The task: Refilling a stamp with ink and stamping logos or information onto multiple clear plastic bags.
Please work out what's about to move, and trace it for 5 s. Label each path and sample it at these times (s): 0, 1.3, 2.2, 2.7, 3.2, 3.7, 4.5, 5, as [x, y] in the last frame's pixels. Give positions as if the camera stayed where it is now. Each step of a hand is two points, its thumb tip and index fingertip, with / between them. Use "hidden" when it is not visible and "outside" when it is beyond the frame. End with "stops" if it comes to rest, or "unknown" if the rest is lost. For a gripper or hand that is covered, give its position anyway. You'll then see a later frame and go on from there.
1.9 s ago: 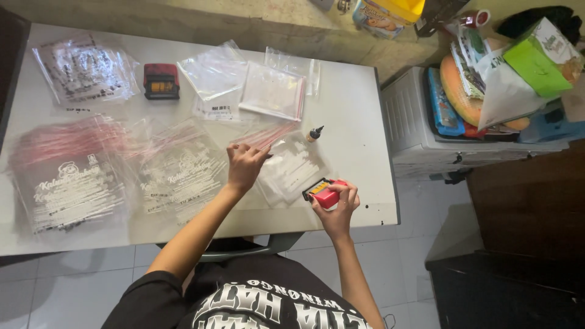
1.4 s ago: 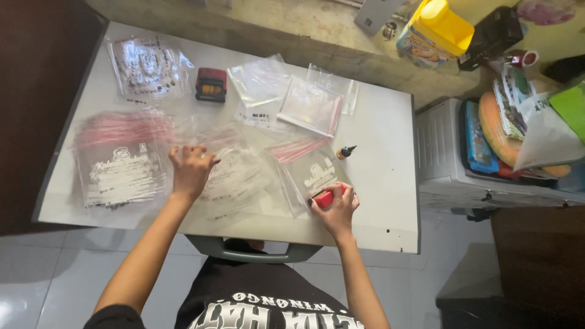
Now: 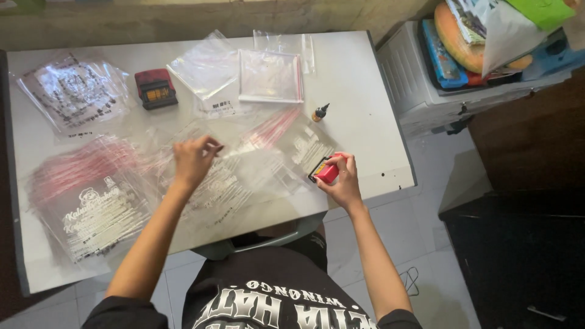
clear printed plastic bag: [236, 174] [196, 176] hidden hidden hidden hidden hidden hidden
clear printed plastic bag: [298, 148] [293, 159] [216, 177] hidden hidden hidden hidden hidden
clear printed plastic bag: hidden hidden [308, 154] [240, 174] [204, 184] [204, 184] hidden hidden
clear printed plastic bag: hidden hidden hidden [300, 152] [300, 152] [299, 152] [230, 175] [219, 175]
left hand: [222, 147]/[219, 147] [269, 148]/[266, 146] [285, 154]/[279, 143] [241, 151]/[241, 144] [254, 152]/[251, 141] [290, 152]/[287, 146] [228, 161]/[224, 152] [275, 157]/[272, 147]
right hand: [316, 181]/[328, 166] [329, 175]/[339, 171] [320, 179]/[329, 175] [328, 176]/[337, 172] [315, 178]/[323, 174] [314, 179]/[321, 175] [311, 173]/[319, 169] [305, 179]/[313, 175]

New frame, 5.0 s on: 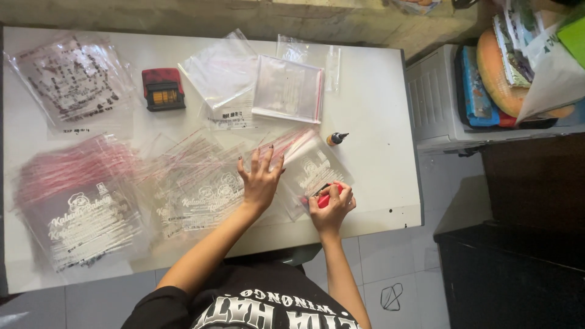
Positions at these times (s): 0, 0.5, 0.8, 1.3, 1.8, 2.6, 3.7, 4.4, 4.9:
red self-inking stamp: [326, 195] [326, 199] [327, 198] [331, 194] [331, 192] [330, 194] [344, 179] [339, 178] [327, 158]
clear printed plastic bag: [309, 171] [309, 171] [309, 171] [230, 186] [206, 190] [206, 190] hidden hidden hidden
clear printed plastic bag: hidden hidden hidden [307, 167] [307, 167] [295, 171] [226, 181] stops
left hand: [283, 169]/[281, 159] [287, 162]/[280, 162] [290, 162]/[290, 157] [217, 160]/[219, 157] [250, 162]/[254, 147] [272, 163]/[266, 148] [288, 211]/[282, 214] [285, 215]/[284, 214] [288, 217]/[287, 214]
right hand: [313, 199]/[322, 197] [313, 202]/[322, 200] [313, 201]/[322, 199] [322, 195]/[331, 192] [317, 194]/[325, 191] [323, 197]/[333, 194] [365, 180]/[363, 176] [356, 165]/[350, 162] [347, 149]/[341, 145]

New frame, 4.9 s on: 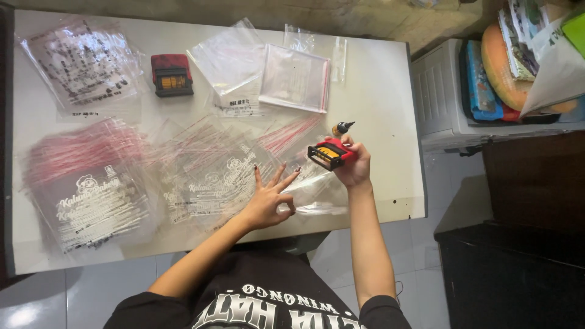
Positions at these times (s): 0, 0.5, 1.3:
red self-inking stamp: [331, 154] [341, 173] [328, 191]
clear printed plastic bag: [307, 174] [234, 180] [216, 179]
left hand: [290, 212]/[290, 210] [206, 173]/[204, 165] [279, 168]/[273, 156]
right hand: [351, 145]/[345, 141] [346, 173]/[350, 167] [323, 193]/[329, 185]

